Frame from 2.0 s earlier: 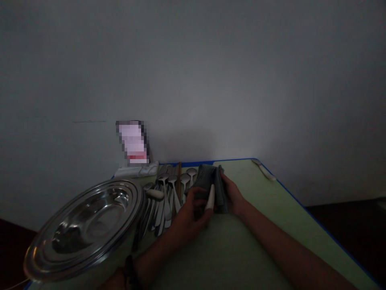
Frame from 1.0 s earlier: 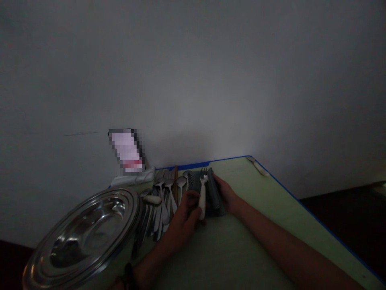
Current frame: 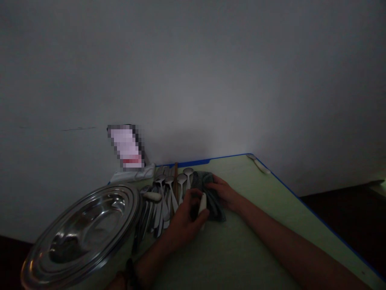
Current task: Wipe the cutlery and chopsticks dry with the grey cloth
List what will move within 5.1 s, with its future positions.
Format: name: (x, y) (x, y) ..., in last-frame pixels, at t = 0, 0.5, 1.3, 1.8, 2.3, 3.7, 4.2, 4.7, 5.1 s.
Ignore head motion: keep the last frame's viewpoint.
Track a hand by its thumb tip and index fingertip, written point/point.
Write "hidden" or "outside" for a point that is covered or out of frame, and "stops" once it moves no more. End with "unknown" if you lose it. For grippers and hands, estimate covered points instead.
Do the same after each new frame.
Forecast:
fork with cream handle: (203, 201) (208, 192) (205, 189) (205, 194) (207, 194) (201, 191) (194, 187) (202, 194) (208, 197)
grey cloth: (211, 196) (206, 182) (207, 184) (204, 187) (205, 187) (208, 190) (209, 192) (209, 195) (206, 181)
left hand: (206, 211)/(203, 197) (206, 211)/(207, 200) (203, 202)/(206, 216) (207, 207)/(205, 223) (208, 208)/(204, 227) (197, 196)/(199, 195) (185, 190)/(187, 188) (205, 208)/(205, 196) (207, 215)/(211, 199)
right hand: (204, 186)/(203, 179) (207, 173)/(205, 174) (207, 174)/(204, 174) (204, 177)/(201, 177) (204, 177)/(201, 177) (212, 169)/(200, 177) (218, 167)/(202, 174) (203, 178)/(202, 179) (212, 170)/(207, 171)

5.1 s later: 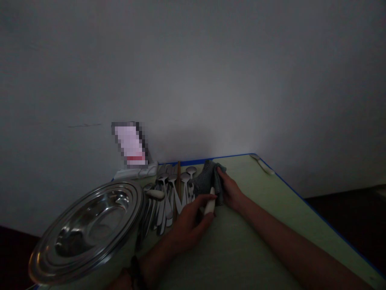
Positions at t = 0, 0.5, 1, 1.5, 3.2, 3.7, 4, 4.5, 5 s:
fork with cream handle: (212, 195) (211, 189) (206, 188) (200, 198) (209, 198) (207, 192) (206, 196) (204, 202) (211, 193)
grey cloth: (210, 180) (215, 191) (213, 204) (212, 213) (215, 200) (218, 185) (221, 181) (213, 201) (226, 187)
left hand: (211, 213)/(214, 197) (214, 211)/(205, 198) (194, 189)/(195, 193) (193, 189)/(196, 205) (198, 193)/(201, 219) (197, 188)/(198, 210) unknown
right hand: (215, 168)/(210, 170) (208, 174)/(206, 177) (202, 188)/(200, 191) (198, 202)/(199, 207) (218, 204)/(207, 193) (221, 194)/(217, 180) (227, 188)/(221, 175) (212, 208)/(203, 192) (238, 195)/(228, 180)

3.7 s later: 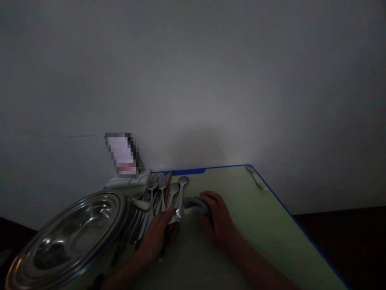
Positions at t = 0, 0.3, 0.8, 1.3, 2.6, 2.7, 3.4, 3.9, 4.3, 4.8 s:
fork with cream handle: (188, 211) (185, 215) (181, 223) (190, 214) (192, 237) (187, 237) (179, 216) (175, 217) (198, 224) (199, 229)
grey cloth: (198, 205) (200, 202) (191, 222) (198, 212) (210, 255) (202, 261) (210, 255) (214, 205) (214, 219) (207, 219)
right hand: (200, 215)/(197, 200) (207, 209)/(200, 195) (189, 230)/(182, 212) (210, 222)/(200, 206) (196, 246)/(205, 245) (191, 252)/(201, 247) (197, 229)/(196, 235) (232, 192)/(214, 190) (220, 205)/(199, 209) (205, 210)/(206, 213)

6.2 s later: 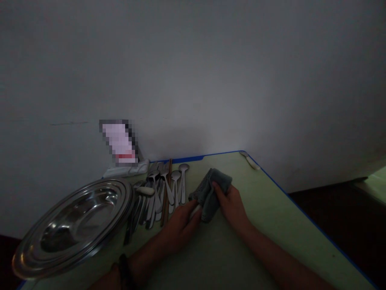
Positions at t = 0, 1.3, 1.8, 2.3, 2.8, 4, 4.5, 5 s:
fork with cream handle: (198, 208) (206, 198) (202, 195) (202, 194) (194, 185) (202, 191) (201, 191) (204, 193)
grey cloth: (209, 192) hidden (210, 203) (217, 187) (219, 189) (219, 191) (220, 193) (220, 198)
left hand: (204, 211)/(209, 203) (205, 208)/(207, 206) (203, 206)/(205, 203) (203, 206)/(205, 203) (197, 195)/(198, 199) (202, 199)/(202, 191) (200, 198)/(201, 190) (203, 202)/(205, 206)

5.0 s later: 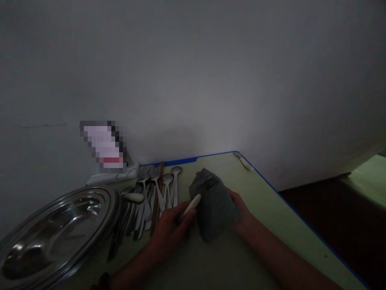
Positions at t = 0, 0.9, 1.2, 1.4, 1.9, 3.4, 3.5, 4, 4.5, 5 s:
fork with cream handle: (197, 199) (198, 202) (200, 202) (201, 205) (194, 197) (201, 211) (199, 211) (192, 192) (200, 204) (199, 216)
grey cloth: (213, 205) (209, 190) (209, 193) (204, 189) (209, 191) (209, 185) (211, 185) (220, 177) (204, 194) (208, 196)
left hand: (195, 209)/(198, 212) (193, 214)/(196, 200) (196, 213)/(199, 200) (197, 216)/(201, 202) (191, 207)/(191, 196) (199, 229)/(197, 227) (198, 226)/(196, 225) (189, 214)/(190, 219) (198, 225)/(195, 231) (200, 229)/(197, 239)
right hand: (213, 189)/(211, 188) (213, 182)/(209, 182) (215, 180)/(208, 180) (209, 184)/(205, 182) (223, 178)/(209, 177) (213, 181)/(209, 184) (213, 180)/(208, 186) (232, 172)/(226, 172) (209, 190)/(204, 187) (211, 184)/(207, 191)

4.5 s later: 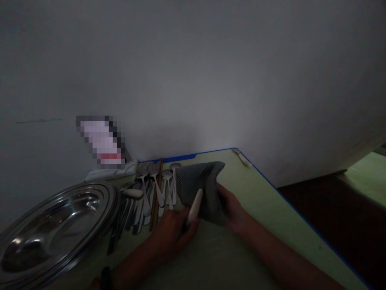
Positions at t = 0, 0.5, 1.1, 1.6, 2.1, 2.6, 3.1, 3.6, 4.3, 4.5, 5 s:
fork with cream handle: (198, 199) (197, 210) (194, 193) (196, 192) (194, 196) (185, 206) (155, 150) (133, 161) stops
grey cloth: (203, 188) (206, 191) (223, 182) (201, 202) (206, 202) (202, 213) (176, 175) (164, 176) (178, 181) (173, 180) (173, 174)
left hand: (196, 219)/(193, 225) (199, 223)/(195, 233) (190, 217)/(192, 223) (199, 220)/(191, 230) (187, 204)/(187, 208) (183, 201)/(184, 219) (149, 144)/(154, 165) (120, 156)/(124, 172) (151, 164)/(148, 181) (137, 155)/(132, 176) (103, 149)/(110, 170)
right hand: (207, 184)/(203, 181) (209, 178)/(205, 186) (227, 168)/(215, 172) (201, 188)/(195, 185) (206, 201)/(205, 201) (198, 209)/(201, 209) (159, 159)/(165, 167) (150, 168)/(155, 173) (159, 169)/(167, 175) (151, 166)/(159, 172) (154, 154)/(160, 164)

